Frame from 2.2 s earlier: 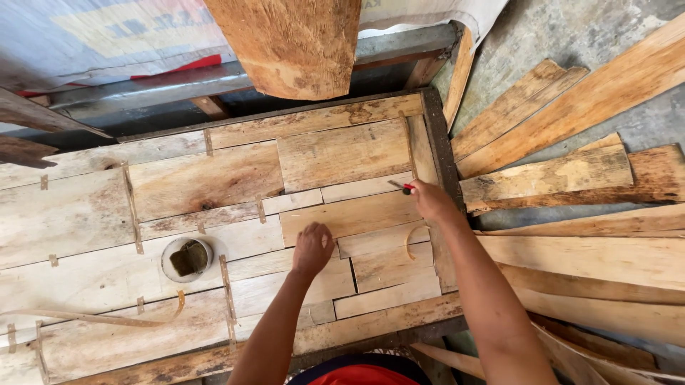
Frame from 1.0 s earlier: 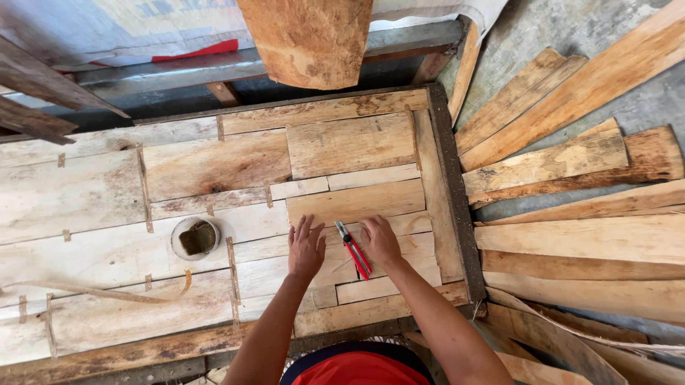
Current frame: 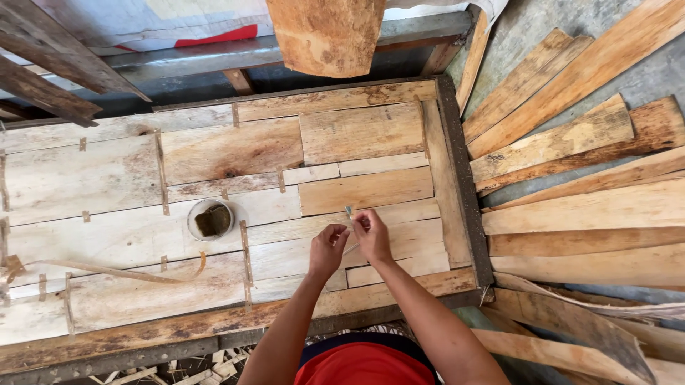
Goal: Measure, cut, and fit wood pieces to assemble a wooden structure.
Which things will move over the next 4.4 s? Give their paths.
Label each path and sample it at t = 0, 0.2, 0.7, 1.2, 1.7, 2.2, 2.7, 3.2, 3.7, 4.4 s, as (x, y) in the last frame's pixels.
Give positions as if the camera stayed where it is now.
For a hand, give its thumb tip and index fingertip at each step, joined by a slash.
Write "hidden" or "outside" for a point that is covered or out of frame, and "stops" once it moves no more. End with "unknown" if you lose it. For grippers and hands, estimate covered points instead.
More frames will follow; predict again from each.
short strip of brown paper tape: (350, 222) (332, 216) (271, 236) (235, 223) (229, 208) (237, 206) (234, 205) (229, 208) (229, 231) (250, 234)
left hand: (347, 231)/(344, 230) (328, 236)/(326, 234) (260, 247)/(261, 245) (225, 236)/(227, 234) (221, 215)/(220, 218) (224, 217)/(223, 216) (224, 218)/(215, 209) (226, 236)/(214, 229) (224, 257)/(223, 249) (247, 260)/(248, 250)
right hand: (353, 219)/(358, 218) (327, 226)/(333, 225) (264, 242)/(266, 241) (229, 223)/(234, 220) (227, 213)/(243, 203) (229, 213)/(245, 203) (231, 215)/(247, 205) (230, 209)/(248, 209) (228, 213)/(247, 210) (258, 217)/(261, 219)

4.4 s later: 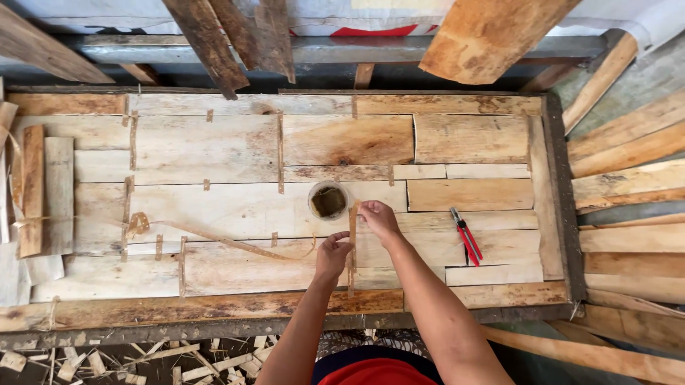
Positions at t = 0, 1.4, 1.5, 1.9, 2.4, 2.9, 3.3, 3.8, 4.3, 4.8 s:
short strip of brown paper tape: (353, 219) (512, 206) (511, 207) (507, 207) (514, 207) (515, 206) (513, 207) (533, 196) (531, 190) (520, 183)
left hand: (352, 243)/(349, 234) (502, 197)/(511, 178) (498, 196)/(510, 176) (494, 191)/(506, 179) (508, 187)/(501, 173) (509, 186)/(508, 161) (508, 187)/(507, 163) (508, 187)/(516, 167) (512, 187)/(515, 168) (506, 189)/(512, 170)
right hand: (361, 204)/(360, 207) (525, 200)/(523, 203) (524, 200)/(522, 201) (526, 195)/(522, 196) (528, 195)/(524, 197) (530, 193)/(525, 195) (529, 194)/(525, 195) (541, 191)/(538, 193) (534, 183)/(532, 182) (524, 178)/(531, 178)

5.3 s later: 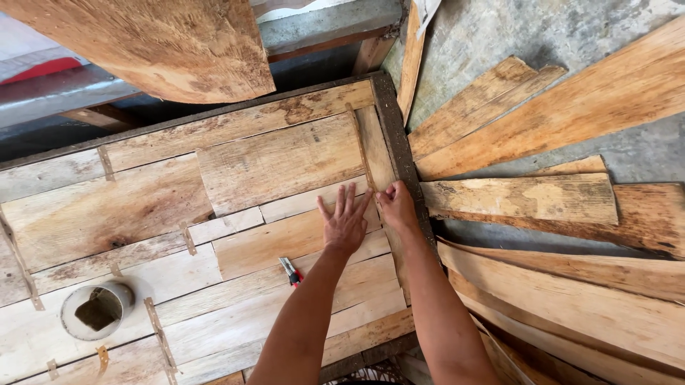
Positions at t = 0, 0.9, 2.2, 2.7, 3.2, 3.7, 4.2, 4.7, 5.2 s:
short strip of brown paper tape: (377, 203) (376, 204) (379, 202) (378, 201) (379, 205) (380, 209) (379, 212) (380, 215) (379, 218)
right hand: (377, 193)/(388, 192) (376, 193)/(387, 192) (376, 187)/(385, 188) (375, 185)/(386, 188) (377, 193)/(386, 185) (390, 220)/(387, 212) (382, 232)/(384, 231) (390, 242)/(389, 241) (379, 198)/(387, 199)

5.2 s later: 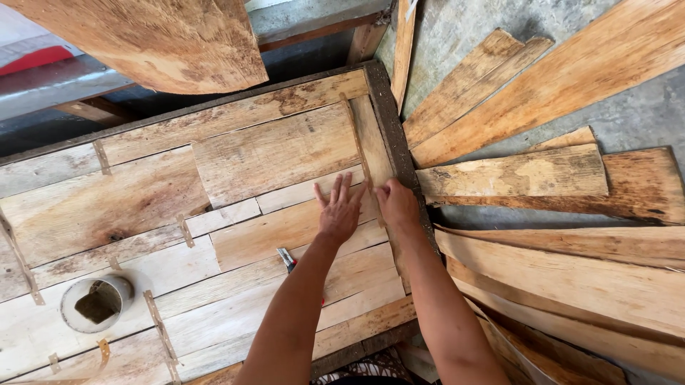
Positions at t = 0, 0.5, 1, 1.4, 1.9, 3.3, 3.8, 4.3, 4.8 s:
left hand: (359, 208)/(368, 182) (361, 205)/(363, 196) (361, 212)/(362, 195) (364, 218)/(363, 192) (367, 219)/(363, 191) (370, 222)/(365, 193) stops
right hand: (376, 187)/(384, 188) (383, 202)/(389, 201) (383, 229)/(392, 224) (382, 228)/(394, 226) (384, 229)/(393, 226) (375, 203)/(391, 206) (383, 222)/(393, 212) (382, 211)/(391, 212) (385, 224)/(392, 206)

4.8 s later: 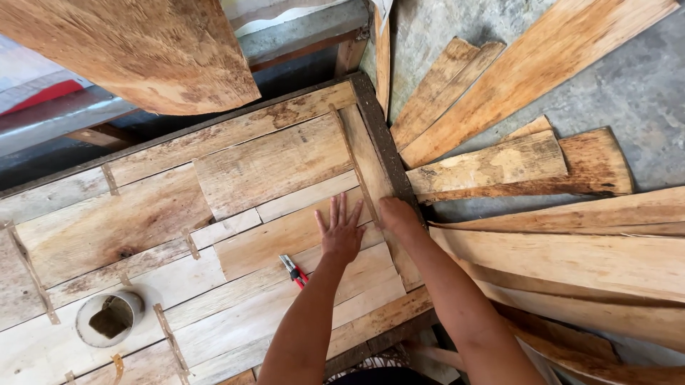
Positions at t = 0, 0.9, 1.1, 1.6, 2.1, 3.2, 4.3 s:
left hand: (365, 226)/(360, 200) (363, 227)/(359, 200) (364, 227)/(359, 200) (364, 226)/(359, 199) (366, 225)/(360, 199) (355, 239)/(352, 211) (260, 318)/(262, 308)
right hand: (379, 231)/(384, 213) (369, 189)/(376, 193) (363, 192)/(376, 188) (356, 183)/(378, 186) (376, 208)/(384, 208) (377, 227)/(389, 223) (300, 302)/(309, 285)

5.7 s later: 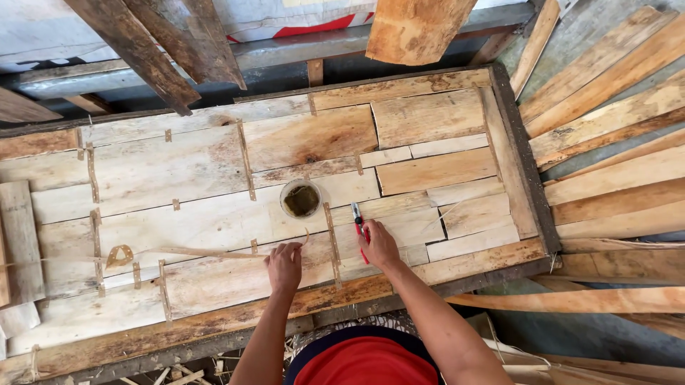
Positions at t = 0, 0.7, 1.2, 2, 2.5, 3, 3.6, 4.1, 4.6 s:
left hand: (299, 249)/(298, 246) (320, 257)/(315, 244) (348, 281)/(343, 262) (368, 298)/(352, 264) (367, 293)/(354, 261) (368, 292)/(356, 260) (400, 305)/(394, 287) outside outside
right hand: (360, 237)/(366, 230) (360, 250)/(366, 234) (387, 258)/(393, 263) (397, 291)/(398, 281) (398, 291)/(399, 277) (400, 290)/(400, 277) (449, 330)/(451, 333) (469, 371)/(476, 362) outside

